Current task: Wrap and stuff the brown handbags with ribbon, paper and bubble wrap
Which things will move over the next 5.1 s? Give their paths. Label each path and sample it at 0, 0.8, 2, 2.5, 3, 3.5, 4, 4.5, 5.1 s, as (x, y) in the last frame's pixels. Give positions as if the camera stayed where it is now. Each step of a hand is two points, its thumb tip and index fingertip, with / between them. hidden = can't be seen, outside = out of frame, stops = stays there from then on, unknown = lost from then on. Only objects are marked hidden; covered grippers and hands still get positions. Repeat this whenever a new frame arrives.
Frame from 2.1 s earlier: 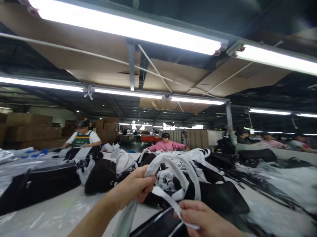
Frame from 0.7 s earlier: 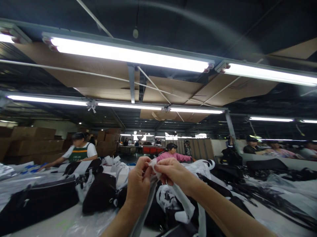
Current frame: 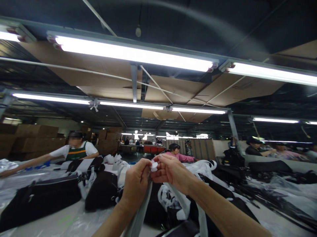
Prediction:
dark brown handbag with white-wrapped handles: (176, 230) outside outside outside outside outside outside outside outside
left hand: (147, 166)/(152, 169) (161, 174)/(165, 174) outside outside outside outside/(184, 232) outside/(195, 235) outside outside
right hand: (153, 158)/(154, 162) (159, 142)/(159, 147) (145, 228)/(149, 202) outside (173, 214)/(174, 221) (199, 227)/(191, 223) (208, 228)/(207, 229) outside outside/(210, 221)

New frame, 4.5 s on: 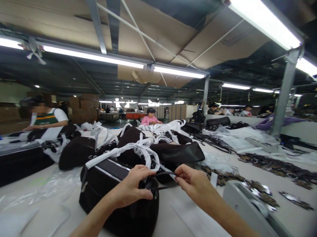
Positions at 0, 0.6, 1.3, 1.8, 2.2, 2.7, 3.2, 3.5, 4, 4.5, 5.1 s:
dark brown handbag with white-wrapped handles: (119, 194) (117, 195) (116, 194) (117, 194) (116, 193) (114, 192) (117, 187) (123, 185) (110, 185) (108, 186) (107, 186)
larger white wrapping paper sheet: (193, 219) (193, 219) (193, 219) (193, 219) (193, 219) (193, 219) (193, 219) (193, 219) (193, 219) (192, 211) (162, 222)
left hand: (150, 197)/(157, 175) (150, 194)/(156, 182) (148, 194)/(155, 190) (152, 197)/(158, 187) (153, 191)/(153, 196) (153, 191)/(158, 195) (154, 189)/(160, 187) (166, 196)/(170, 201) (156, 188)/(153, 202) stops
right hand: (176, 178)/(176, 180) (175, 197)/(171, 161) (148, 205)/(156, 165) (159, 167)/(160, 160) (163, 175)/(163, 159) (155, 207)/(154, 171) (165, 184)/(159, 187) (167, 192)/(162, 195) (207, 235)/(202, 222) (219, 227)/(215, 229) (199, 209)/(197, 214)

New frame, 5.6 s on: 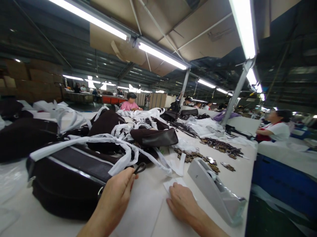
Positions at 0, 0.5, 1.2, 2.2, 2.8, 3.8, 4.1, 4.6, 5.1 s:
dark brown handbag with white-wrapped handles: (73, 181) (71, 183) (74, 181) (71, 190) (74, 188) (69, 188) (66, 188) (41, 212) (24, 218)
small white wrapping paper strip: (174, 186) (164, 183) (148, 164) (131, 177) (131, 174) (123, 178) (134, 169) outside outside
left hand: (134, 173)/(131, 187) (133, 172)/(131, 186) (130, 175)/(132, 187) (126, 186)/(136, 170) (115, 191)/(130, 171) (117, 178)/(124, 181) (116, 173)/(119, 179) outside outside
right hand: (171, 198)/(170, 196) (164, 181)/(165, 190) (154, 163)/(150, 161) (136, 186)/(134, 182) (139, 174)/(138, 176) (127, 180)/(122, 173) (144, 137)/(143, 142) (85, 227)/(59, 228) outside

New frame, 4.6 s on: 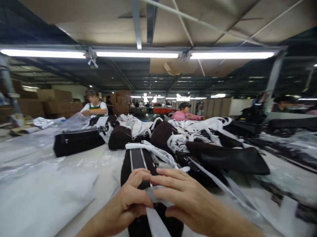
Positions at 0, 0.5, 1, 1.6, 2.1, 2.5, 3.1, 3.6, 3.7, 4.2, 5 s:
dark brown handbag with white-wrapped handles: (144, 184) (139, 184) (137, 180) (137, 183) (138, 186) (138, 192) (143, 192) (147, 190) (147, 189) stops
small white wrapping paper strip: (156, 221) (117, 228) (105, 225) (102, 234) outside outside (96, 220) (106, 204) (109, 198) (106, 203) (109, 198)
left hand: (147, 205)/(154, 217) (117, 216)/(124, 226) (102, 221)/(108, 231) (104, 218)/(109, 229) (98, 214)/(107, 212) outside (80, 229)/(87, 232) (103, 207)/(101, 218) (107, 202)/(103, 213) (110, 205)/(105, 209) (105, 207)/(106, 214)
right hand: (168, 213)/(155, 201) (122, 217)/(119, 198) (117, 225)/(90, 216) (114, 227)/(100, 220) (108, 231)/(102, 219) (100, 230)/(97, 216) (103, 224)/(101, 212) (110, 210)/(107, 199) (111, 206)/(109, 193) (107, 210)/(109, 204) (112, 197)/(112, 204)

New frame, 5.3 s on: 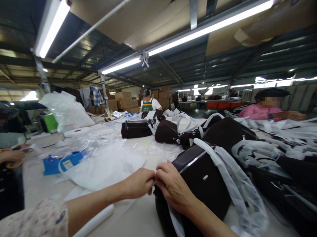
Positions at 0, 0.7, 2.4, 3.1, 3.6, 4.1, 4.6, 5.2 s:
dark brown handbag with white-wrapped handles: (194, 190) (195, 189) hidden hidden hidden (195, 201) (187, 193) (187, 194)
small white wrapping paper strip: (155, 176) (154, 181) hidden hidden hidden (165, 192) (159, 194) (164, 195)
piece of clear tape: hidden hidden hidden hidden hidden outside (163, 192) (164, 192)
right hand: (158, 179)/(156, 183) (159, 179)/(157, 176) unknown

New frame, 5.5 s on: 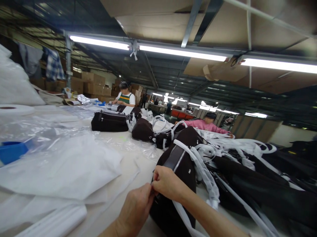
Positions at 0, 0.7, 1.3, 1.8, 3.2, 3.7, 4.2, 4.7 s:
dark brown handbag with white-wrapped handles: (174, 188) (175, 189) (177, 194) (176, 197) (183, 175) (186, 179) (184, 178) (183, 181)
left hand: (152, 191)/(153, 200) (153, 190)/(154, 197) (156, 198)/(154, 195) (158, 191)/(155, 191) unknown
right hand: (159, 186)/(156, 182) (157, 185)/(154, 180) (159, 197)/(162, 187) (166, 193)/(163, 187) (162, 173)/(146, 177) (158, 178)/(156, 181) (161, 178)/(159, 182) (158, 191)/(156, 199)

